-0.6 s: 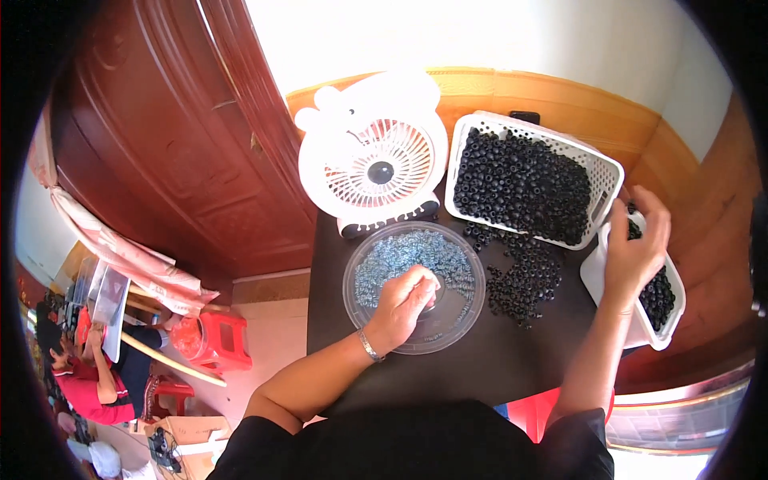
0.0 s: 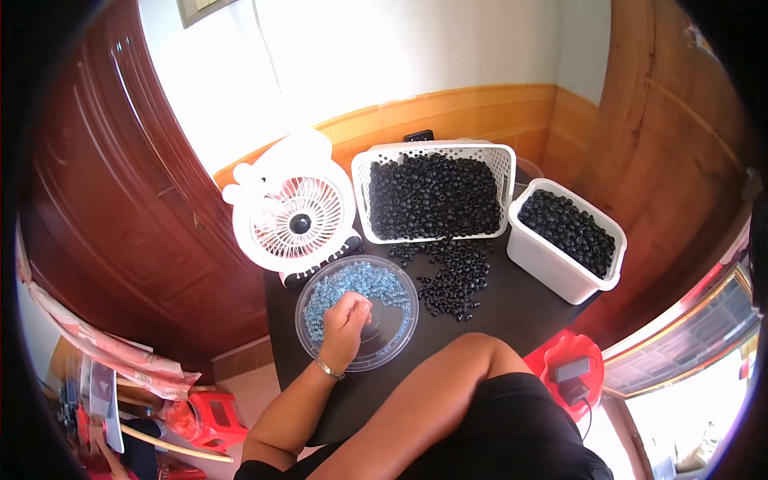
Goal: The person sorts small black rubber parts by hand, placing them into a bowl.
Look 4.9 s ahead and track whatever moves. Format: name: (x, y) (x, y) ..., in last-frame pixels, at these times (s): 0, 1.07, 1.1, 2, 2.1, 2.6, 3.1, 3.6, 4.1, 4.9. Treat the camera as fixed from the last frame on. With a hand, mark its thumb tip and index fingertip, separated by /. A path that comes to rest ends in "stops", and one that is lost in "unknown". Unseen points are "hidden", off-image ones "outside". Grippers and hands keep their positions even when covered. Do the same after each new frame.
right hand: outside outside outside outside outside (346, 466)/(348, 453) (568, 189)/(565, 196) (571, 227)/(568, 226) (562, 210)/(559, 204) (543, 204)/(537, 204)

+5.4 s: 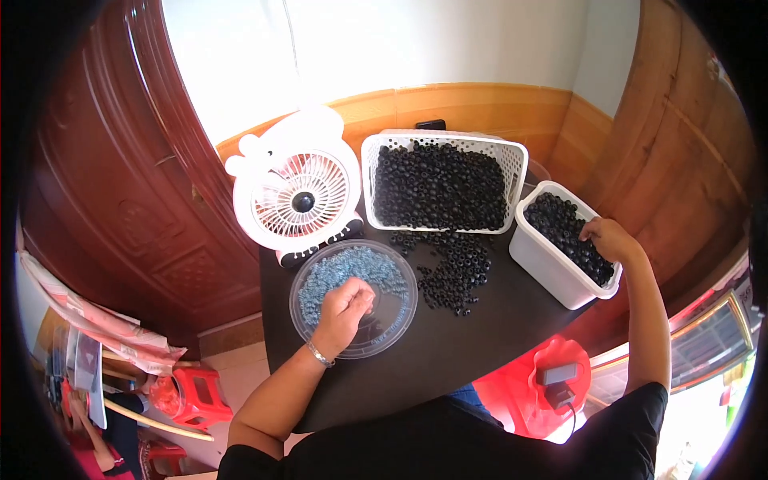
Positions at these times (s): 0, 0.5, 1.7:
right hand: (596, 239)/(583, 237) (605, 255)/(596, 251) (595, 222)/(596, 219)

